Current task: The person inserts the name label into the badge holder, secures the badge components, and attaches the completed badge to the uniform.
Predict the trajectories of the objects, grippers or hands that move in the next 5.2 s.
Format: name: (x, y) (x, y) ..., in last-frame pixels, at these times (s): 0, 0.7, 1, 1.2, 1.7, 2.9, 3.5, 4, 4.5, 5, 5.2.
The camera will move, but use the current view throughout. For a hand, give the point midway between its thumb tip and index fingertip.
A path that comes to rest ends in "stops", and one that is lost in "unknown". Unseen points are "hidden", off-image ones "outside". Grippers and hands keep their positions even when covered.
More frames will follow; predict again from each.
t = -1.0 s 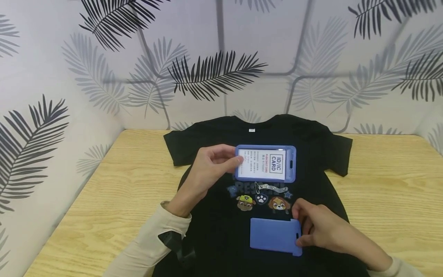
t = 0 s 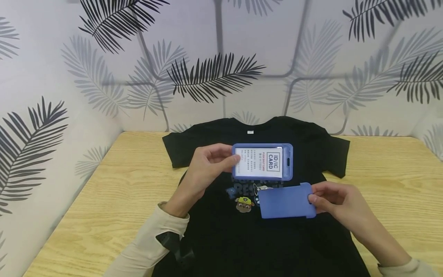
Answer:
solid blue badge back cover: (287, 202) (290, 201) (291, 197) (291, 196) (301, 177) (307, 168) stops
right hand: (302, 190) (307, 188) (309, 187) (309, 185) (320, 171) (326, 165) stops

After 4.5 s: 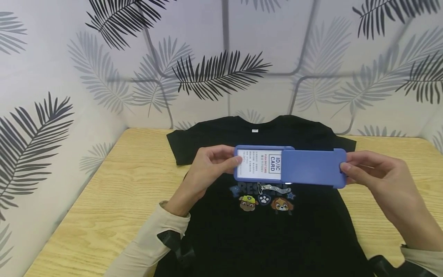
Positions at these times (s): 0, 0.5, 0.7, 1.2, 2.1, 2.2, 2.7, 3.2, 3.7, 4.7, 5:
solid blue badge back cover: (314, 168) (314, 168) (312, 168) (309, 170) (302, 174) (302, 174) (299, 174) (298, 174) (290, 173) (283, 170) (282, 170)
right hand: (334, 164) (333, 164) (331, 165) (328, 166) (322, 170) (321, 170) (319, 171) (317, 171) (312, 167) (304, 165) (303, 165)

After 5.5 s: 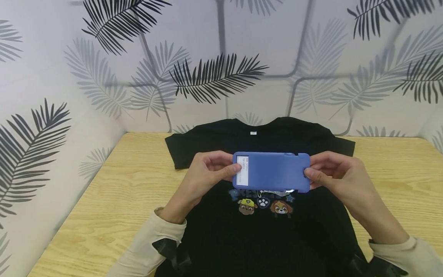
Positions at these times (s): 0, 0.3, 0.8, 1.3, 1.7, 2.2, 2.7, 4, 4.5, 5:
blue badge holder frame with ID card: (263, 171) (264, 171) (265, 173) (265, 175) (266, 175) (266, 175) (267, 176) (269, 180) stops
solid blue badge back cover: (280, 172) (280, 172) (280, 174) (279, 176) (279, 177) (280, 176) (280, 177) (278, 180) (276, 181) (276, 183)
left hand: (239, 164) (240, 164) (241, 167) (241, 168) (241, 167) (242, 168) (243, 169) (243, 171) stops
right hand: (299, 166) (301, 166) (300, 167) (299, 170) (298, 172) (299, 172) (300, 173) (297, 175) (295, 177) (294, 178)

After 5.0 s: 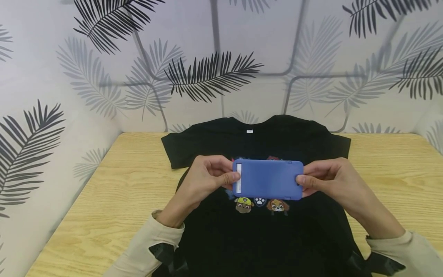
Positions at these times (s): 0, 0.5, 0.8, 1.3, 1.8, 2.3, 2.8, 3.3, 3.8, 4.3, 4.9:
blue badge holder frame with ID card: (264, 179) (265, 181) (265, 181) (267, 183) (266, 183) (267, 183) (266, 183) (265, 184) (260, 179) (254, 178) (252, 180)
solid blue badge back cover: (272, 180) (272, 181) (272, 183) (272, 183) (271, 184) (270, 184) (269, 184) (267, 184) (262, 180) (256, 178) (253, 180)
left hand: (239, 171) (239, 173) (239, 174) (240, 175) (240, 176) (240, 177) (240, 177) (239, 177) (234, 172) (229, 171) (227, 173)
right hand: (290, 175) (291, 176) (291, 177) (292, 179) (292, 180) (290, 180) (290, 179) (288, 180) (286, 176) (276, 179) (266, 187)

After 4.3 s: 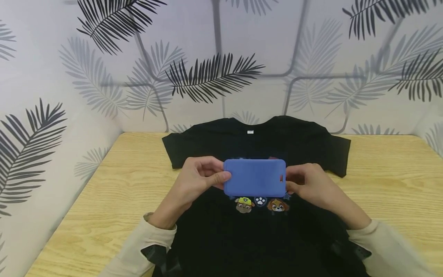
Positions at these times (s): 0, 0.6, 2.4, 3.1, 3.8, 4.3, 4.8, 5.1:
blue badge holder frame with ID card: (255, 178) (252, 179) (252, 177) (249, 172) (248, 170) stops
solid blue badge back cover: (256, 178) (254, 179) (253, 177) (250, 172) (249, 170) stops
left hand: (230, 171) (228, 172) (228, 170) (225, 167) (224, 165) stops
right hand: (276, 179) (266, 187) (264, 181) (272, 165) (273, 166) (278, 159) (281, 161) (285, 161)

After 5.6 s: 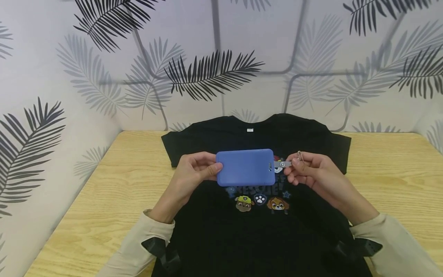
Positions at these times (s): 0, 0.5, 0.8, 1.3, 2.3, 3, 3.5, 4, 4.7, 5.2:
blue badge holder frame with ID card: (246, 168) (245, 168) (245, 167) (246, 168) (250, 172) (255, 187) (257, 193) (265, 203) (260, 203) (262, 209)
solid blue badge back cover: (247, 168) (247, 168) (247, 167) (248, 168) (252, 172) (256, 187) (258, 193) (265, 203) (260, 203) (262, 209)
clear badge strap with metal pin: (284, 164) (284, 165) (284, 165) (282, 166) (282, 166) (274, 173) (271, 177) (270, 176) stops
left hand: (223, 162) (223, 162) (222, 162) (223, 162) (229, 169) (242, 172) (254, 183) (257, 180) (260, 180) (262, 181)
right hand: (285, 161) (284, 162) (284, 163) (283, 163) (284, 164) (280, 165) (277, 167) (271, 165) (264, 167) (264, 168)

